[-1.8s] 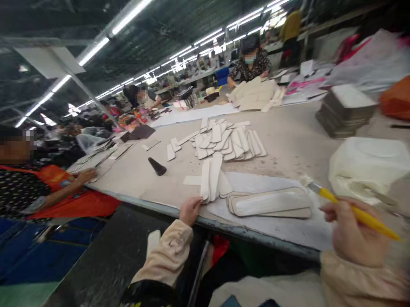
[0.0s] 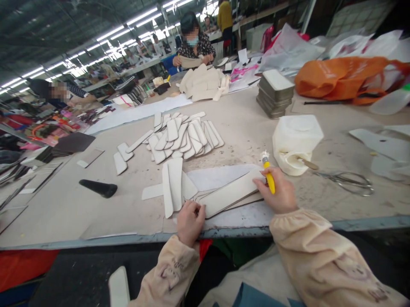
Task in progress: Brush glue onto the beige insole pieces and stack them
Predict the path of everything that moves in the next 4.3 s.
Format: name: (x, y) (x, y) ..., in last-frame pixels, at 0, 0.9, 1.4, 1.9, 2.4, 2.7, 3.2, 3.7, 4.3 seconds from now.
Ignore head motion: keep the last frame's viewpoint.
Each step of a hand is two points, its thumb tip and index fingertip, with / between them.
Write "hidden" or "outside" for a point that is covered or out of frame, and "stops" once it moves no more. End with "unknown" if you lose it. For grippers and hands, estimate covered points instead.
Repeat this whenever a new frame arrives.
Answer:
yellow-handled glue brush: (269, 176) (265, 178) (266, 178) (265, 179) (264, 179) (264, 178) (236, 190) (263, 180) (273, 173)
left hand: (202, 206)/(201, 214) (201, 204)/(198, 210) (197, 205)/(195, 204) (200, 206)/(197, 201) (200, 204)/(195, 201) (201, 204)/(196, 200) (201, 203)/(196, 198) (200, 203)/(197, 196) (200, 207)/(196, 204)
right hand: (256, 179)/(263, 174) (255, 181)/(258, 177) (254, 181)/(260, 177) (253, 182)/(260, 176) (254, 181)/(258, 177) (255, 182)/(257, 177) (232, 197)/(233, 194) (257, 184)/(259, 179) (257, 177)/(266, 172)

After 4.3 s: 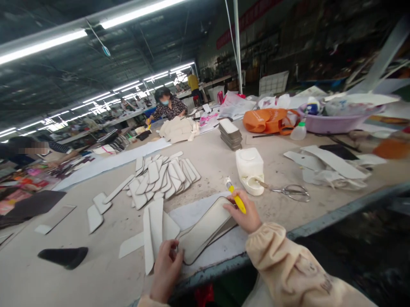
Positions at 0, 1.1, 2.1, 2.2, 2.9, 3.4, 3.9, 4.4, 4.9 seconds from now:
yellow-handled glue brush: (236, 198) (228, 186) (235, 186) (234, 185) (234, 185) (234, 186) (236, 185) (234, 186) (231, 190)
beige insole piece: (205, 229) (223, 229) (232, 233) (232, 233) (231, 233) (231, 233) (230, 226) (225, 229) (212, 224)
left hand: (183, 249)/(179, 246) (228, 231)/(237, 231) (224, 221)/(247, 238) (230, 228)/(242, 229) (230, 231)/(236, 230) (232, 234)/(237, 232) (233, 243)/(236, 231) (226, 256)/(229, 241) (193, 244)/(190, 238)
right hand: (226, 204)/(231, 198) (218, 194)/(226, 187) (222, 192)/(231, 186) (223, 192)/(232, 185) (223, 192)/(232, 186) (223, 192)/(232, 186) (224, 190)/(234, 184) (222, 192)/(231, 186) (222, 198)/(228, 191)

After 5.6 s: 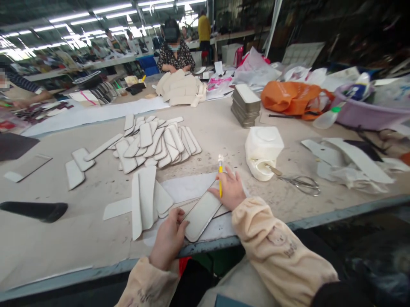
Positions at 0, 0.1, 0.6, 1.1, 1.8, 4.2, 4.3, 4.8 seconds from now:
yellow-handled glue brush: (220, 179) (232, 170) (232, 174) (221, 185) (243, 177) (238, 188) (236, 183) (318, 177)
left hand: (184, 221)/(183, 216) (184, 222)/(183, 216) (183, 222)/(182, 215) (194, 242)/(192, 218) (203, 208)/(199, 192) unknown
right hand: (210, 188)/(215, 181) (220, 179)/(226, 172) (223, 179)/(229, 174) (216, 193)/(216, 188) (228, 183)/(237, 177) (224, 186)/(228, 187) (228, 184)/(227, 186) (312, 169)/(298, 169)

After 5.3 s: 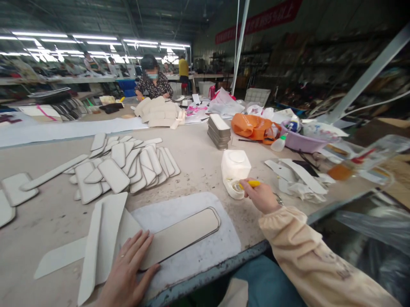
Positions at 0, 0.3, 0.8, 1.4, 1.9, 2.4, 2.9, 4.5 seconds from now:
yellow-handled glue brush: (249, 184) (254, 182) (264, 192) (180, 232) (176, 233) (209, 224) (208, 226) (271, 239)
left hand: (155, 265)/(153, 237) (150, 267)/(150, 239) (147, 272)/(144, 241) (153, 272)/(138, 235) (152, 270)/(138, 233) (153, 267)/(139, 233) (152, 267)/(141, 233) (143, 275)/(137, 265)
right hand: (242, 181)/(242, 188) (249, 178)/(246, 185) (253, 192)/(251, 193) (176, 225)/(175, 233) (170, 228)/(172, 236) (202, 218)/(202, 224) (201, 221)/(204, 236) (291, 237)/(270, 237)

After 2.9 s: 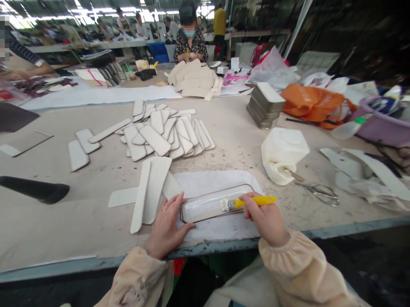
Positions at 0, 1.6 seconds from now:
yellow-handled glue brush: (250, 202) (335, 233)
left hand: (191, 223)/(182, 194) (186, 227)/(180, 218)
right hand: (243, 196)/(243, 210) (371, 238)/(329, 230)

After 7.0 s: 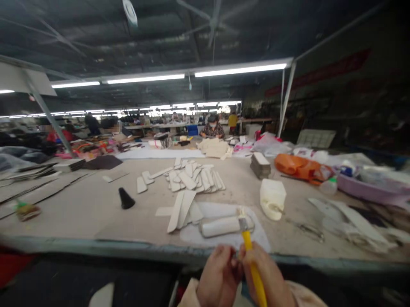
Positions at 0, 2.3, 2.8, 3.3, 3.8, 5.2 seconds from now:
yellow-handled glue brush: (250, 252) hidden hidden (251, 217) (253, 222) (248, 218)
beige insole piece: hidden (175, 209) (175, 208) (161, 202) (219, 235) (224, 221)
left hand: (225, 242)/(227, 249) (168, 233)/(170, 230) (164, 228)/(167, 229) (155, 209)/(153, 209) (200, 228)/(200, 234) (200, 228)/(200, 232)

